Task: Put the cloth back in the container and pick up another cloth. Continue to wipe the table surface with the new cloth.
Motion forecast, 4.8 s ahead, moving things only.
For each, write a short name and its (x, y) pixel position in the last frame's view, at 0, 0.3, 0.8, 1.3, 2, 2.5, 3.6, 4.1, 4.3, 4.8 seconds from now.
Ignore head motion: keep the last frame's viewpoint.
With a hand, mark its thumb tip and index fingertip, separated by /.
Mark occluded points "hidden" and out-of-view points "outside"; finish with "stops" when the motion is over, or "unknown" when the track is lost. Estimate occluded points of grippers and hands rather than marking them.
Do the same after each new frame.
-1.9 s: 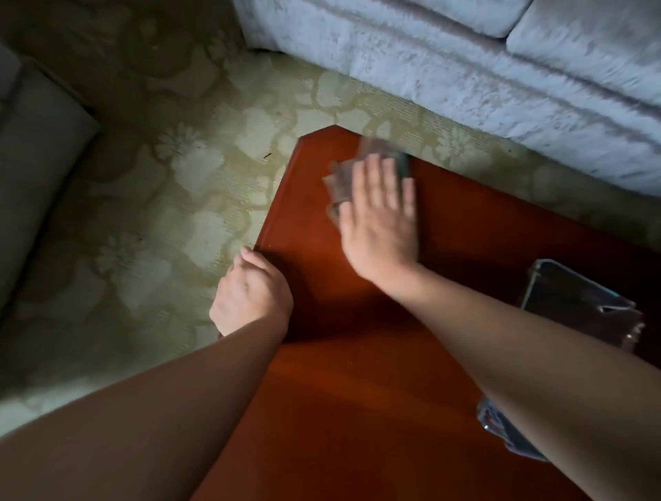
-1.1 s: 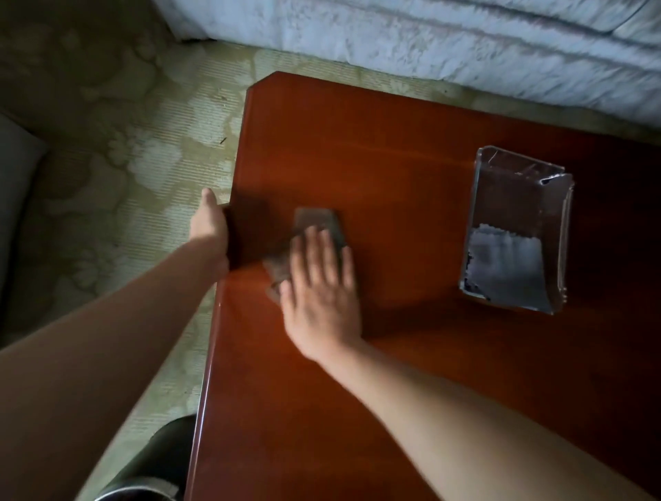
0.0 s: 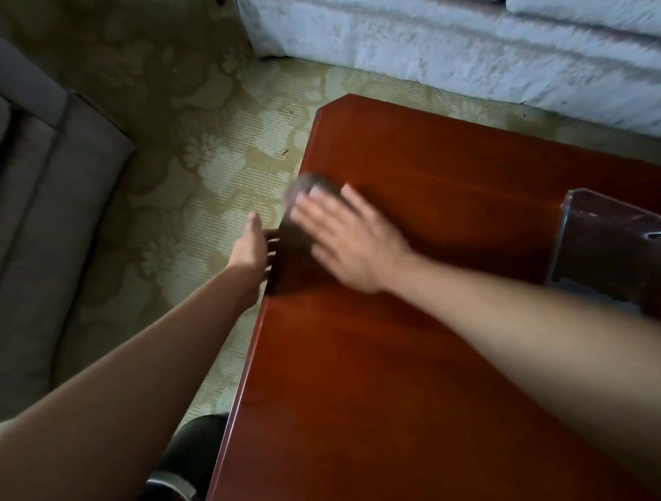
brown-green cloth: (310, 215) (449, 129) (366, 239) (382, 311) (425, 299) (523, 281) (623, 258) stops
gray cloth with zigzag edges: (597, 296) (597, 296) (597, 296) (597, 296) (597, 296) (597, 296) (583, 336) (525, 323) (439, 325) (467, 234)
left hand: (255, 213)/(291, 235) (279, 211)/(280, 232) (282, 217)/(277, 225) (270, 280)/(263, 285) (424, 318)/(387, 300) (509, 276)/(494, 264) (568, 324)/(547, 308) (510, 304)/(486, 280) (379, 285)/(344, 254) (322, 159)/(298, 179)
right hand: (317, 246)/(303, 209) (440, 121)/(462, 101) (351, 270)/(365, 229) (372, 347)/(377, 302) (460, 306)/(482, 286) (567, 291)/(575, 301) (612, 333)/(617, 339) (571, 337)/(591, 341) (461, 321)/(489, 290) (449, 230)/(481, 199)

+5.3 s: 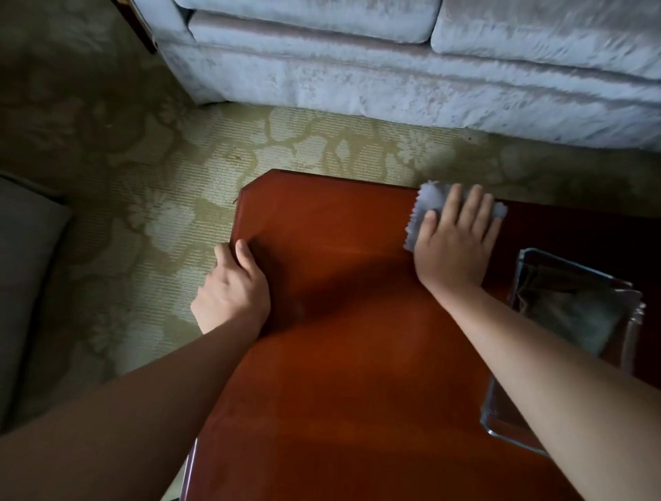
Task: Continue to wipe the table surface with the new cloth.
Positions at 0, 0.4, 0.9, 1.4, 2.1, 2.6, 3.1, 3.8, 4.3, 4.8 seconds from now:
gray cloth with zigzag edges: (450, 220) (253, 200) (416, 239) (316, 297) (250, 376) (486, 485) outside outside outside outside
left hand: (239, 240)/(231, 259) (215, 249)/(229, 260) (212, 250)/(226, 262) (194, 371)/(205, 357) (172, 414)/(203, 389) (206, 468)/(191, 443) (140, 492)/(200, 460) outside/(193, 491) outside outside/(241, 488)
right hand: (432, 214)/(461, 192) (222, 214)/(224, 175) (387, 241)/(421, 212) (291, 309)/(307, 264) (223, 410)/(235, 353) outside/(484, 454) outside/(217, 478) outside outside outside

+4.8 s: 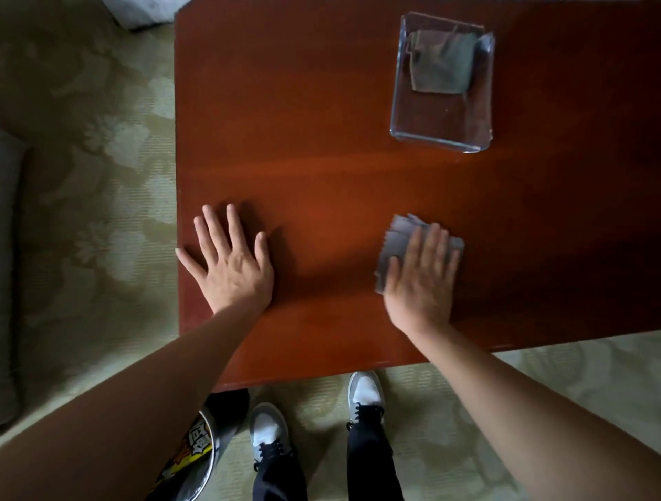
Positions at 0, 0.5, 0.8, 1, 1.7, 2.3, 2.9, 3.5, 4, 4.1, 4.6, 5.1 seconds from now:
gray cloth with zigzag edges: (417, 256) (387, 209) (431, 203) (434, 204) (446, 191) (452, 169) (452, 169) (452, 169) (420, 205) (416, 199) (424, 14) (449, 4)
clear plastic container: (442, 84) (442, 84) (442, 84) (442, 84) (442, 84) (439, 85) (262, 58) (235, 64) stops
left hand: (256, 235)/(223, 209) (307, 178)/(281, 156) (322, 177)/(292, 156) (379, 183)/(351, 177) (416, 193)/(408, 192) (395, 120)/(391, 124) (212, 104)/(218, 110) (178, 99)/(162, 117) (364, 120)/(361, 109) (361, 101)/(358, 89) (353, 56)/(336, 38) (349, 55)/(325, 36)
right hand: (393, 259)/(421, 235) (378, 209)/(384, 177) (423, 196)/(428, 170) (472, 189)/(485, 178) (460, 184)/(469, 189) (469, 135)/(470, 134) (314, 99)/(318, 95) (306, 104)/(322, 103) (410, 209)/(409, 178) (402, 210)/(398, 172) (410, 16)/outside (433, 8)/outside

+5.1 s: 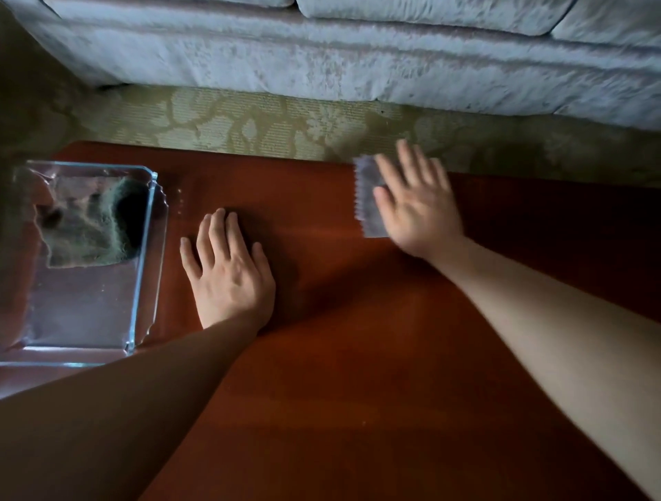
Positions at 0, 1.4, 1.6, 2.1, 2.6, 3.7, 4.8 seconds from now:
gray cloth with zigzag edges: (395, 196) (418, 259) (273, 286) (422, 336) (313, 398) outside outside
left hand: (251, 244)/(224, 215) (247, 258)/(223, 228) (211, 381)/(191, 348) (213, 390)/(188, 361) (208, 394)/(190, 361) outside outside
right hand: (380, 188)/(385, 157) (399, 253)/(427, 214) (251, 278)/(271, 230) (405, 330)/(431, 287) (298, 381)/(325, 336) outside/(246, 441) outside/(230, 498)

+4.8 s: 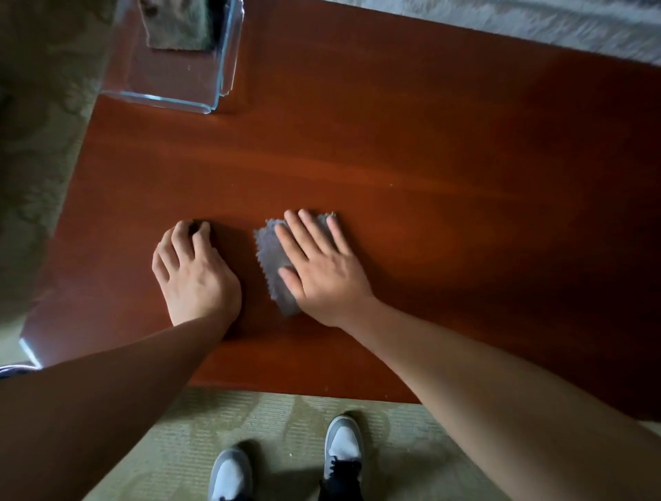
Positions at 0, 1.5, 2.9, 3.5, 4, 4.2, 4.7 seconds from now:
gray cloth with zigzag edges: (297, 261) (486, 387) (524, 313) (566, 311) (393, 211) (444, 196) (609, 192)
left hand: (209, 255)/(199, 228) (324, 297)/(322, 272) (436, 243)/(410, 221) (379, 188)/(358, 178) (350, 158)/(339, 151) (374, 159)/(344, 147) (432, 112)/(404, 93)
right hand: (286, 268)/(286, 224) (461, 400)/(479, 344) (498, 306)/(522, 274) (539, 298)/(569, 283) (374, 213)/(388, 178) (421, 198)/(439, 161) (584, 181)/(608, 171)

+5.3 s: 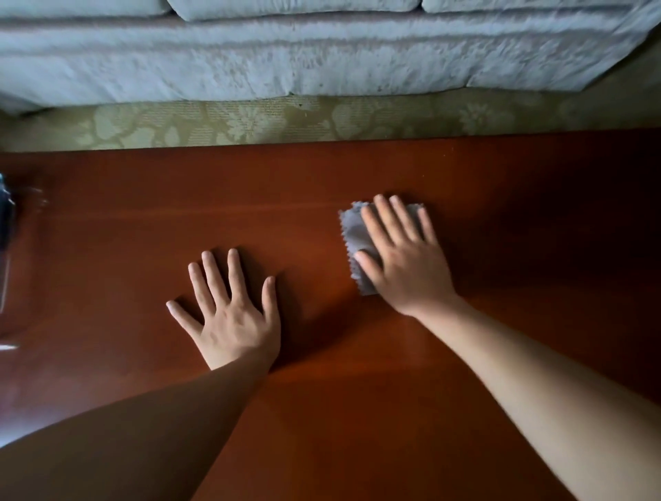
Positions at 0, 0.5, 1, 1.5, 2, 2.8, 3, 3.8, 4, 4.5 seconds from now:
gray cloth with zigzag edges: (382, 246) (455, 195) (422, 167) (439, 147) (422, 145) (372, 210) (493, 239) (427, 463) (495, 484) outside
left hand: (265, 280)/(225, 254) (275, 233)/(242, 216) (278, 207)/(240, 194) (278, 207)/(240, 194) (277, 207)/(240, 194) (273, 202)/(245, 188) (312, 258)/(294, 225) (372, 451)/(349, 398) (433, 486)/(401, 439) (430, 492)/(406, 444)
right hand: (360, 249)/(370, 207) (429, 188)/(461, 161) (403, 166)/(415, 131) (416, 136)/(436, 123) (402, 142)/(415, 135) (358, 215)/(365, 178) (476, 240)/(493, 207) (412, 474)/(417, 415) (486, 498)/(486, 439) outside

